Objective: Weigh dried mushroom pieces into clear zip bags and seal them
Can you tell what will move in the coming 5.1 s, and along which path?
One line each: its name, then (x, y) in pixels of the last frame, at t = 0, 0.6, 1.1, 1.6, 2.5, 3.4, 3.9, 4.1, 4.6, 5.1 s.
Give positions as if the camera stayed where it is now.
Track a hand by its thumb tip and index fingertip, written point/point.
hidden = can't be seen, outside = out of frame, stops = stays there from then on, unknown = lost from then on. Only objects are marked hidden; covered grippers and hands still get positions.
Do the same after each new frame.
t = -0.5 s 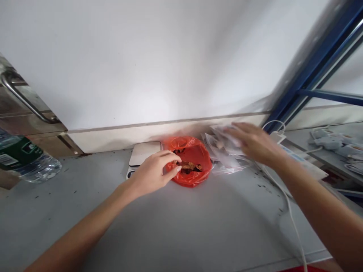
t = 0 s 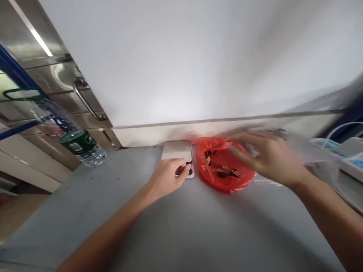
clear zip bag for mushroom pieces: (286, 144) (286, 144) (286, 144) (286, 144) (286, 144) (286, 144) (288, 137) (289, 134) (291, 125) (199, 180)
left hand: (186, 166)/(177, 176) (174, 171)/(175, 175) (173, 172)/(175, 175) (173, 172)/(175, 174) (173, 172)/(175, 175) (198, 178)/(206, 168) (209, 193)/(220, 181) (208, 192)/(220, 181) (208, 191)/(221, 178) (193, 172)/(193, 161)
right hand: (232, 146)/(225, 145) (226, 157)/(220, 160) (226, 158)/(219, 160) (227, 158)/(230, 167) (225, 162)/(216, 164) (236, 153)/(224, 153) unknown

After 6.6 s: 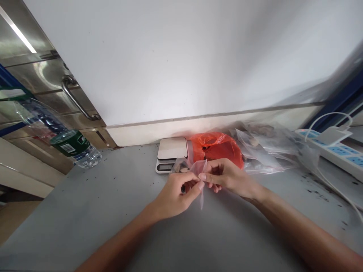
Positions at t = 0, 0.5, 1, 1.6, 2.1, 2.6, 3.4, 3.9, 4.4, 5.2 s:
clear zip bag for mushroom pieces: (192, 172) (191, 173) (190, 173) (192, 167) (204, 158) (213, 140) (227, 122) (210, 159) (173, 160) (141, 160)
left hand: (203, 183)/(199, 195) (202, 180)/(199, 195) (201, 182)/(195, 194) (192, 172)/(192, 182) (180, 146)/(178, 140) (197, 124)/(197, 122) (217, 107)/(222, 111) (192, 131)/(184, 145) (133, 140)/(133, 143) (129, 154)/(133, 152)
right hand: (195, 178)/(208, 185) (196, 180)/(204, 186) (195, 182)/(204, 188) (198, 177)/(190, 178) (204, 176)/(197, 137) (247, 142)/(248, 152) (234, 140)/(237, 144) (217, 154)/(217, 152) unknown

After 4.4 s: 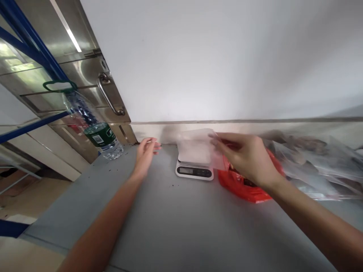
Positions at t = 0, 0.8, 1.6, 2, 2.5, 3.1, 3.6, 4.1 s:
clear zip bag for mushroom pieces: (201, 164) (160, 158) (161, 161) stops
clear zip bag for mushroom pieces: (320, 153) (320, 153) (320, 153) (316, 152) (311, 152) outside (211, 164) (206, 170)
left hand: (157, 137)/(156, 140) (150, 150)/(153, 148) (161, 159)/(164, 153) (204, 164)/(208, 162) (257, 209)/(258, 187) (248, 191)/(253, 175) (204, 160)/(196, 157) (191, 160)/(183, 148)

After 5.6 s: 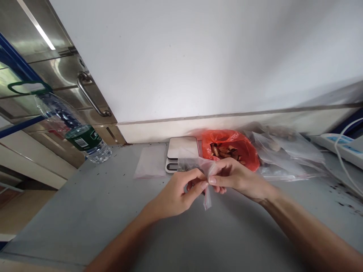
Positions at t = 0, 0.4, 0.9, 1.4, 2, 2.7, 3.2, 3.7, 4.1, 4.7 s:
clear zip bag for mushroom pieces: (197, 172) (194, 171) (199, 172) (196, 165) (211, 145) (241, 129) (229, 132) (196, 161) (175, 139) (152, 161)
left hand: (207, 182)/(206, 193) (201, 180)/(202, 187) (189, 175)/(188, 181) (193, 171)/(196, 179) (189, 141)/(190, 140) (237, 106)/(242, 114) (201, 113)/(199, 117) (175, 146)/(172, 155) (135, 142)/(138, 151) (150, 162)/(152, 155)
right hand: (204, 184)/(212, 188) (205, 183)/(207, 187) (216, 171)/(229, 176) (204, 177)/(194, 163) (232, 153)/(226, 147) (258, 143)/(250, 124) (249, 136)/(258, 136) (213, 160)/(214, 163) (184, 135)/(184, 139) (149, 179)/(151, 181)

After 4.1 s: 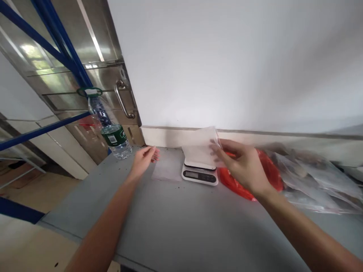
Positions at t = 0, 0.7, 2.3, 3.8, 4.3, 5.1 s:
clear zip bag for mushroom pieces: (201, 147) (169, 163) (173, 163) stops
left hand: (160, 143)/(159, 152) (166, 164)/(168, 158) (184, 170)/(191, 171) (186, 171)/(190, 171) (187, 173)/(192, 174) (250, 170)/(246, 180)
right hand: (211, 145)/(207, 148) (165, 180)/(166, 182) unknown

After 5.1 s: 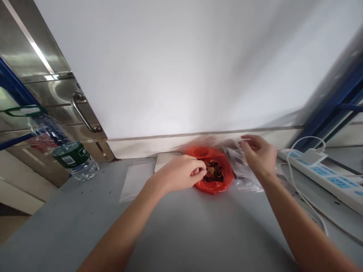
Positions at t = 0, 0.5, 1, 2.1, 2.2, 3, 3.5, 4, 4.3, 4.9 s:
clear zip bag for mushroom pieces: (245, 155) (257, 156) (257, 152) (187, 165) (187, 165) (187, 167) (188, 165) (186, 165) (185, 160) (185, 160)
left hand: (203, 171)/(203, 180) (216, 184)/(217, 183) (223, 176)/(212, 162) (172, 146)/(170, 142) (186, 151)/(183, 155) (193, 164)/(194, 171) (193, 162)/(189, 170) (189, 165)/(183, 171) (179, 160)/(175, 166) (181, 149)/(181, 158)
right hand: (241, 141)/(238, 140) (243, 156)/(245, 148) (270, 147)/(264, 145) (196, 169)/(207, 171) (196, 168)/(207, 168) (191, 166)/(194, 165) (193, 164)/(194, 163) (192, 165)/(195, 168) (190, 161)/(206, 162) (190, 174)/(190, 162)

